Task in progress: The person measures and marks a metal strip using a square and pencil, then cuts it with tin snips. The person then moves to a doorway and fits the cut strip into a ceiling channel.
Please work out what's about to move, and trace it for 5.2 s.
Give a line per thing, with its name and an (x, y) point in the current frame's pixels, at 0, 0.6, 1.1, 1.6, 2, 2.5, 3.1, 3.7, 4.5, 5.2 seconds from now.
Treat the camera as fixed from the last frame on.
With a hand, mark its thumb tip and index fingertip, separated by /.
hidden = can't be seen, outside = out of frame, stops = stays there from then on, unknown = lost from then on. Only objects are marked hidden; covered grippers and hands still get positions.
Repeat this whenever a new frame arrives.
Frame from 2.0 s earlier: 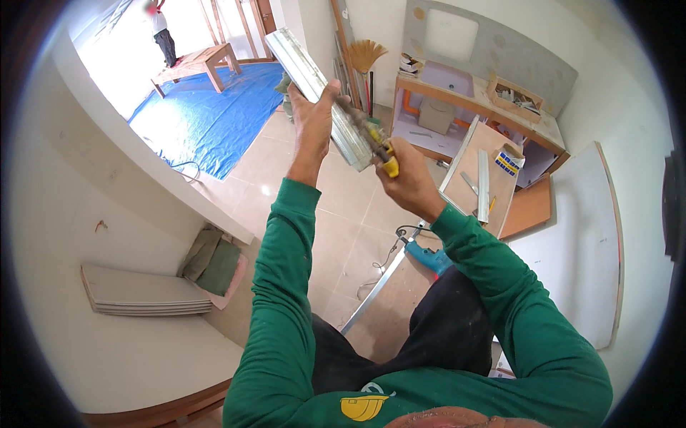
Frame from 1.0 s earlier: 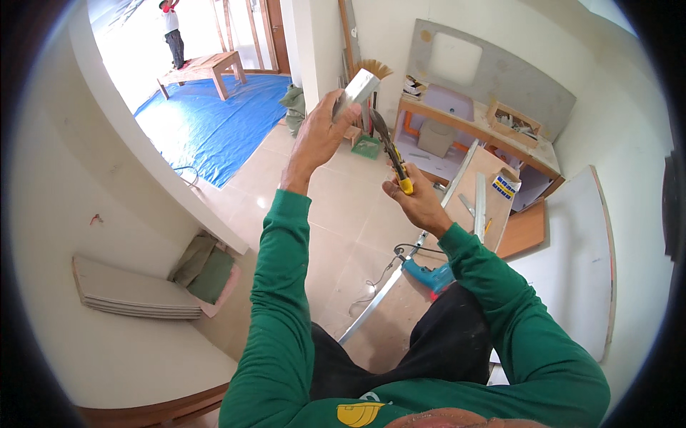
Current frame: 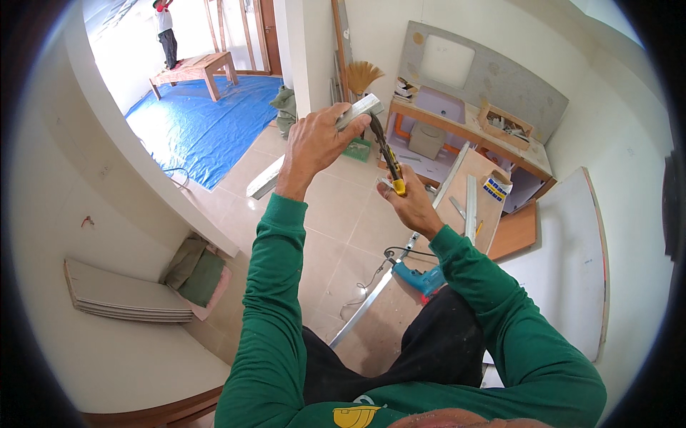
short silver metal channel strip: (313, 141) (308, 143) (310, 151) (324, 152) (293, 144) (273, 138) (277, 131) (300, 107) (267, 96) (292, 102)
yellow-handled tin snips: (388, 157) (385, 160) (386, 162) (397, 159) (379, 171) (382, 178) (385, 171) (379, 190) (355, 193) (351, 196)
left hand: (369, 119)/(348, 116) (368, 122)/(346, 121) (370, 139)/(350, 121) (355, 144)/(359, 122) (323, 145)/(337, 124) (291, 140)/(315, 123) (295, 136)/(322, 123) (306, 117)/(303, 85) (233, 88)/(276, 75) (251, 83)/(294, 72)
right hand: (377, 186)/(390, 173) (378, 191)/(388, 181) (382, 193)/(391, 191) (386, 181)/(395, 189) (377, 200)/(385, 195) (387, 200)/(402, 177) (392, 193)/(407, 174) (371, 218)/(378, 221) (361, 230)/(372, 221) (356, 231)/(366, 222)

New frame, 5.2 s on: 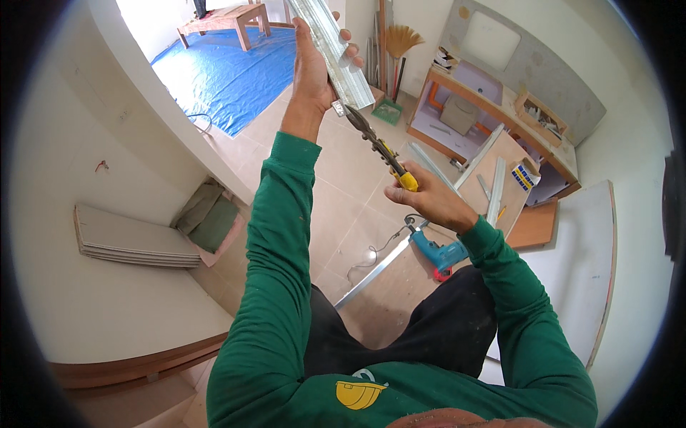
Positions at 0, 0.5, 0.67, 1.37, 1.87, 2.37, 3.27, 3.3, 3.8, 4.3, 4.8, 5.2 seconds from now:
short silver metal channel strip: (332, 45) (346, 48) (346, 48) (321, 56) (379, 73) (393, 83) (392, 85) (392, 86) (396, 92) (391, 77) (299, 39) (319, 35)
yellow-handled tin snips: (384, 152) (387, 152) (386, 151) (393, 160) (389, 168) (390, 170) (396, 174) (396, 174) (400, 177) (411, 170) (398, 144) (404, 139)
left hand: (290, 20)/(338, 16) (303, 19)/(349, 15) (303, 17)/(351, 13) (341, 39)/(334, 35) (394, 72)/(399, 62) (410, 94)/(410, 70) (417, 93)/(412, 73) (418, 93)/(413, 74) (428, 107)/(417, 68) (411, 87)/(387, 37) (332, 20)/(261, 25) (362, 25)/(285, 20)
right hand: (384, 189)/(394, 182) (384, 190)/(396, 187) (383, 191)/(399, 194) (395, 195)/(403, 178) (390, 202)/(397, 175) (392, 204)/(395, 176) (397, 212)/(400, 180) (397, 212)/(400, 180) (399, 206)/(410, 194) (414, 195)/(423, 177) (390, 177)/(404, 174) (392, 169)/(406, 169)

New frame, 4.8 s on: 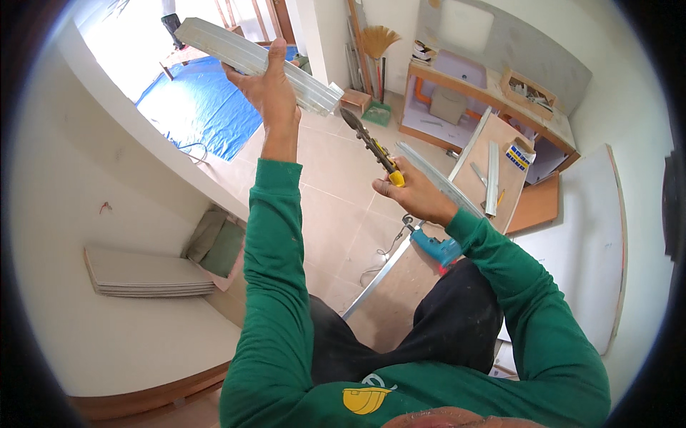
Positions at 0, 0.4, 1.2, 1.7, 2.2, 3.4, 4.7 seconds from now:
short silver metal channel strip: (260, 65) (277, 59) (289, 64) (352, 60) (354, 84) (406, 144) (331, 195)
yellow-handled tin snips: (376, 149) (385, 144) (379, 176) (418, 109) (445, 127) (476, 174) (474, 202)
left hand: (286, 42)/(225, 58) (314, 41)/(245, 50) (304, 56)/(295, 54) (396, 71)/(335, 38) (378, 75)/(367, 71) (420, 131)/(414, 129) (346, 206)/(332, 199)
right hand: (372, 183)/(388, 177) (373, 176)/(389, 172) (369, 194)/(385, 203) (385, 143)/(397, 140) (402, 154)/(407, 152) (437, 200)/(442, 192) (462, 222)/(478, 210)

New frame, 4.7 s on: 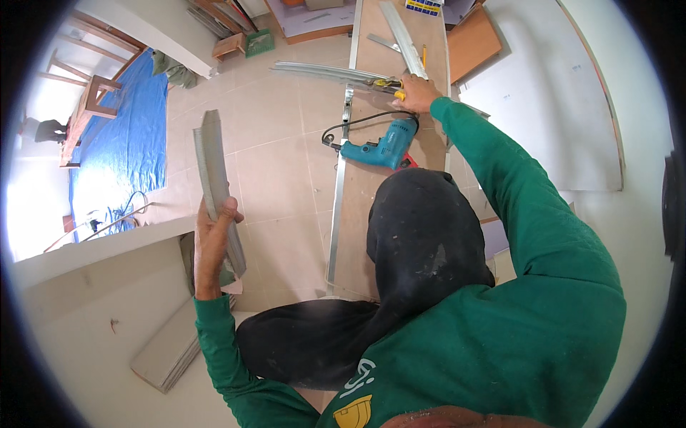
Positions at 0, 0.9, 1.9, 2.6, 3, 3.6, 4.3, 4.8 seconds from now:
short silver metal channel strip: (218, 193) (247, 178) (247, 209) (272, 268) (268, 248) (166, 422) hidden hidden
yellow-handled tin snips: (386, 86) (365, 208) (353, 216) (354, 217) (297, 166) (548, 260) (631, 244) (240, 93)
left hand: (233, 196)/(226, 189) (254, 183)/(249, 173) (246, 250)/(231, 223) (280, 271)/(269, 254) (276, 263)/(264, 256) (157, 422)/(170, 411) unknown
right hand: (394, 104)/(406, 82) (374, 211)/(372, 187) (408, 138)/(418, 123) (394, 217)/(364, 198) (356, 174)/(354, 157) (542, 236)/(543, 188) (511, 179)/(506, 180) (343, 114)/(358, 105)

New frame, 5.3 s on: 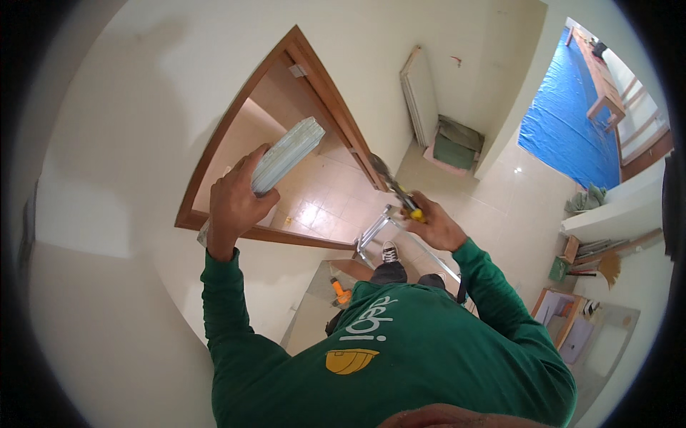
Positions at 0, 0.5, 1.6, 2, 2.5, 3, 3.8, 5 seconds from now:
short silver metal channel strip: (268, 173) (294, 187) (303, 177) (310, 185) (233, 169) (113, 217) (52, 242) (28, 194)
yellow-handled tin snips: (399, 193) (377, 183) (382, 178) (387, 178) (409, 197) (396, 210) (389, 210) (384, 215)
left hand: (271, 188)/(266, 143) (296, 207)/(295, 164) (301, 200)/(303, 155) (309, 209)/(315, 163) (251, 179)/(218, 164) (94, 208)/(96, 206) (39, 235)/(41, 208) (27, 189)/(26, 183)
right hand: (408, 226)/(407, 204) (386, 222)/(388, 198) (385, 209)/(395, 190) (389, 208)/(397, 187) (407, 220)/(409, 209) (403, 226)/(403, 215) (401, 224)/(401, 213) (398, 226)/(397, 215)

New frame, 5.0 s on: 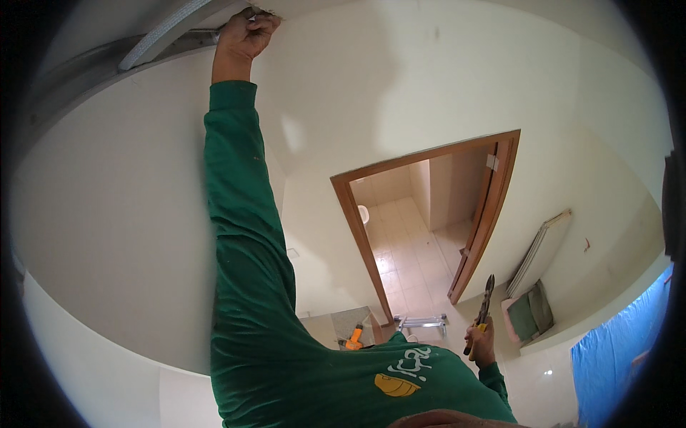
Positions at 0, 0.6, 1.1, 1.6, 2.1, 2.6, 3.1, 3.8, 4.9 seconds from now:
short silver metal channel strip: (253, 15) (245, 28) (240, 23) (232, 19) outside (222, 27) outside (221, 12) (230, 12)
yellow-handled tin snips: (482, 312) (483, 315) (483, 314) (472, 290) (464, 276) (481, 285) (466, 278) (311, 123) (269, 61)
left hand: (256, 11)/(261, 6) (257, 20)/(245, 15) (259, 17)/(244, 13) (242, 13)/(229, 10) outside (207, 28)/(211, 45) (245, 3)/(232, 1) (221, 13)/(216, 14) outside
right hand: (471, 330)/(476, 322) (470, 332)/(475, 324) (472, 326)/(477, 319) (461, 307)/(464, 299) (457, 295)/(459, 287) (470, 301)/(473, 294) (459, 292)/(462, 284) (315, 151)/(316, 144) (254, 75)/(258, 74)

